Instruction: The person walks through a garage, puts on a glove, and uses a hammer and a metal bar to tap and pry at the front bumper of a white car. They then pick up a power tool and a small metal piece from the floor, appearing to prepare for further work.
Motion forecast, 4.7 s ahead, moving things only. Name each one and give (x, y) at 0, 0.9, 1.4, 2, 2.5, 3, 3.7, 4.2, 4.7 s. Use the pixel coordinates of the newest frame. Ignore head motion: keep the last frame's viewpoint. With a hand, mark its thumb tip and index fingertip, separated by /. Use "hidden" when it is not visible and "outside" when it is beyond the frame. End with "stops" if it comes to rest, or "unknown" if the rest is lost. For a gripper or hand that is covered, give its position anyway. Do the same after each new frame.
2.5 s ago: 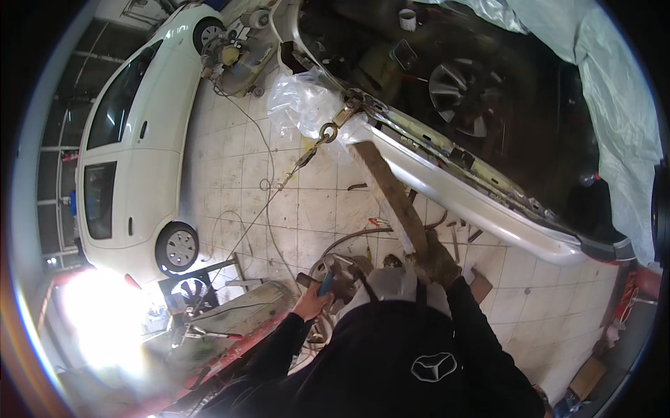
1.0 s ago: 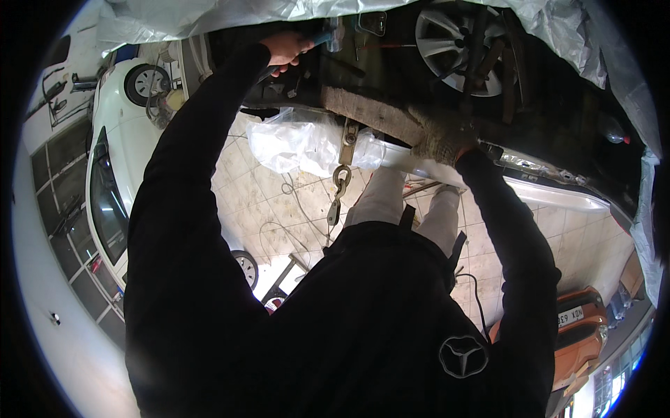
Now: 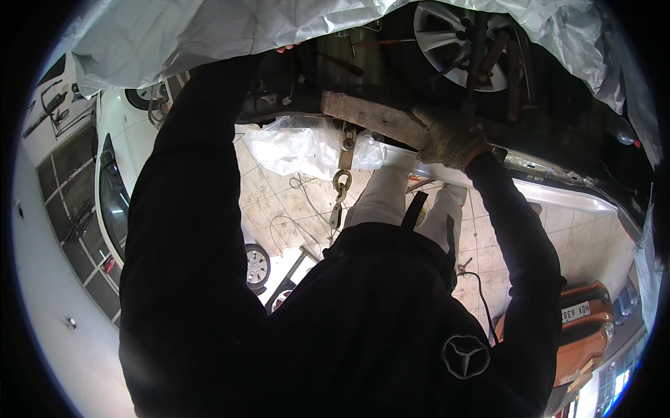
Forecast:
hammer with blue handle: hidden (336, 72) (329, 38) (330, 35) (353, 228) (386, 264) (382, 266) (361, 233) (373, 233)
long brown flat bar: (379, 119) (378, 127) (377, 127) (439, 112) (520, 197) (537, 233) (531, 224) (516, 223) (518, 213)
left hand: (327, 33)/(304, 47) (334, 67)/(309, 74) (338, 61)/(313, 69) (319, 49)/(306, 67) (363, 246)/(355, 252) (394, 271)/(388, 279) (388, 272)/(383, 282) (366, 249)/(354, 252) (375, 249)/(366, 253)
right hand: (424, 156)/(417, 112) (414, 167)/(411, 122) (417, 167)/(414, 123) (466, 180)/(478, 139) (518, 251)/(540, 218) (531, 279)/(549, 254) (525, 272)/(547, 245) (506, 269)/(528, 238) (510, 263)/(534, 233)

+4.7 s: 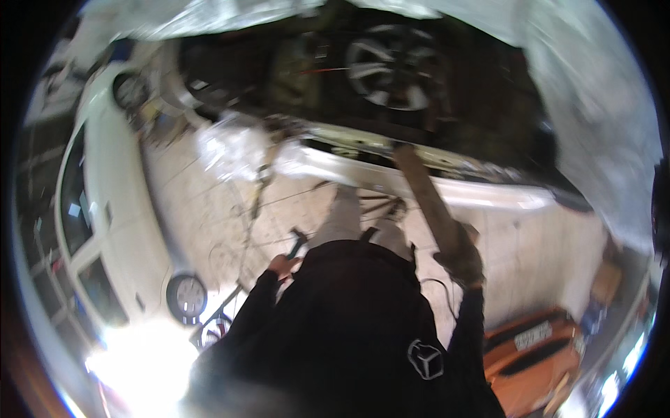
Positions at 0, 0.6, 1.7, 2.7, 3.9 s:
hammer with blue handle: (294, 248) (283, 251) (276, 238) (280, 236) (237, 64)
long brown flat bar: (429, 203) (408, 191) (403, 189) (359, 165) (262, 121)
left hand: (295, 262)/(288, 268) (288, 263)/(278, 271) (277, 248)/(268, 254) (282, 250)/(272, 256) (231, 68)/(221, 69)
right hand: (430, 255)/(452, 221) (426, 256)/(446, 214) (410, 243)/(433, 206) (390, 218)/(395, 177) (285, 149)/(289, 118)

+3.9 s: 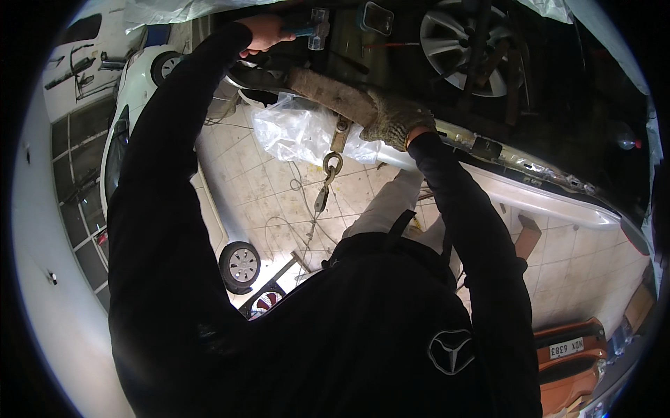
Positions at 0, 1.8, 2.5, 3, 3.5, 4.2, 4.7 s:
hammer with blue handle: (304, 30) (329, 31) (308, 50) (326, 39) (329, 26) (374, 192) (368, 220)
long brown flat bar: (338, 98) (337, 105) (331, 103) (332, 107) (382, 103) (518, 200) (526, 213)
left hand: (296, 35)/(283, 36) (320, 41)/(309, 38) (302, 53)/(284, 48) (321, 41)/(296, 37) (321, 29)/(298, 36) (369, 210)/(357, 215) (364, 235)/(351, 240)
right hand: (366, 134)/(371, 97) (363, 143)/(376, 101) (357, 145)/(366, 107) (359, 152)/(365, 110) (405, 159)/(426, 115) (506, 260)/(536, 229) (511, 273)/(542, 246)

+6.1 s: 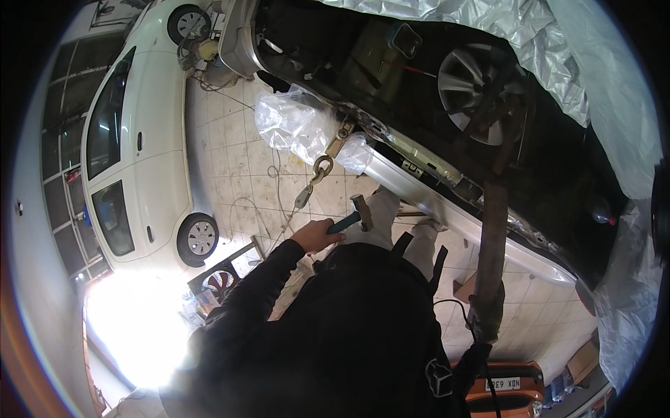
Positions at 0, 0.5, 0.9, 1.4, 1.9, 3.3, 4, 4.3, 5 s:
hammer with blue handle: (347, 222) (351, 224) (352, 232) (346, 238) stops
left hand: (346, 238)/(329, 235) (350, 240)/(336, 236) (351, 248)/(336, 245) (345, 253)/(330, 249) (343, 254)/(328, 250) (347, 256)/(331, 251) (344, 252)/(329, 248) (347, 251)/(334, 247) (343, 252)/(329, 254)
right hand: (471, 296)/(496, 278) (474, 296)/(499, 276) (475, 294)/(498, 274) (475, 295)/(497, 275) (473, 289)/(496, 270) (469, 287)/(493, 269) (473, 292)/(497, 274) (473, 291)/(496, 273) (470, 282)/(495, 267)

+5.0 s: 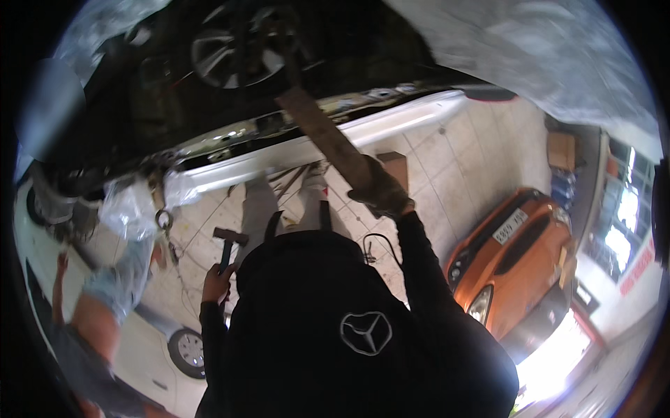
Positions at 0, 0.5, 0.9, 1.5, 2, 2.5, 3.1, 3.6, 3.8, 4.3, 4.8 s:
long brown flat bar: (330, 140) (326, 139) (337, 140) (339, 141) (334, 140) (337, 138) (375, 133) (387, 132) (384, 132) (388, 130) (395, 135)
right hand: (352, 190)/(363, 157) (347, 190)/(356, 157) (358, 188)/(367, 157) (360, 191)/(369, 157) (356, 193)/(365, 155) (361, 191)/(369, 155) (377, 187)/(393, 160) (385, 183)/(401, 153) (379, 180)/(399, 153) (382, 184)/(393, 159) (386, 185)/(395, 168)

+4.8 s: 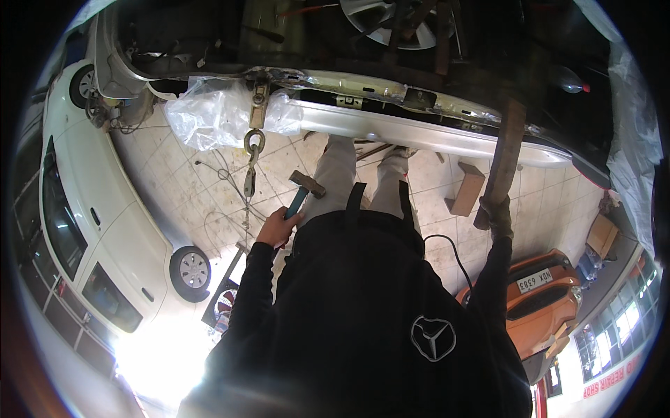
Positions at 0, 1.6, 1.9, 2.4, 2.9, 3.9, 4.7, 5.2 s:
hammer with blue handle: (298, 199) (291, 184) (290, 194) (291, 194) (291, 197) (292, 192) (302, 179) (392, 49)
long brown flat bar: (504, 159) (458, 217) (432, 232) (438, 225) (430, 233) (428, 228) (449, 216) (534, 144)
left hand: (302, 214)/(292, 224) (300, 198)/(291, 208) (297, 206)/(288, 218) (297, 207)/(289, 217) (296, 210)/(287, 218) (298, 208)/(288, 217) (300, 192)/(288, 198) (377, 62)/(368, 65)
right hand: (480, 200)/(491, 187) (449, 247)/(447, 247) (444, 255)/(440, 258) (438, 253)/(433, 258) (432, 253)/(426, 260) (426, 252)/(423, 257) (458, 257)/(464, 239) (554, 208)/(564, 171)

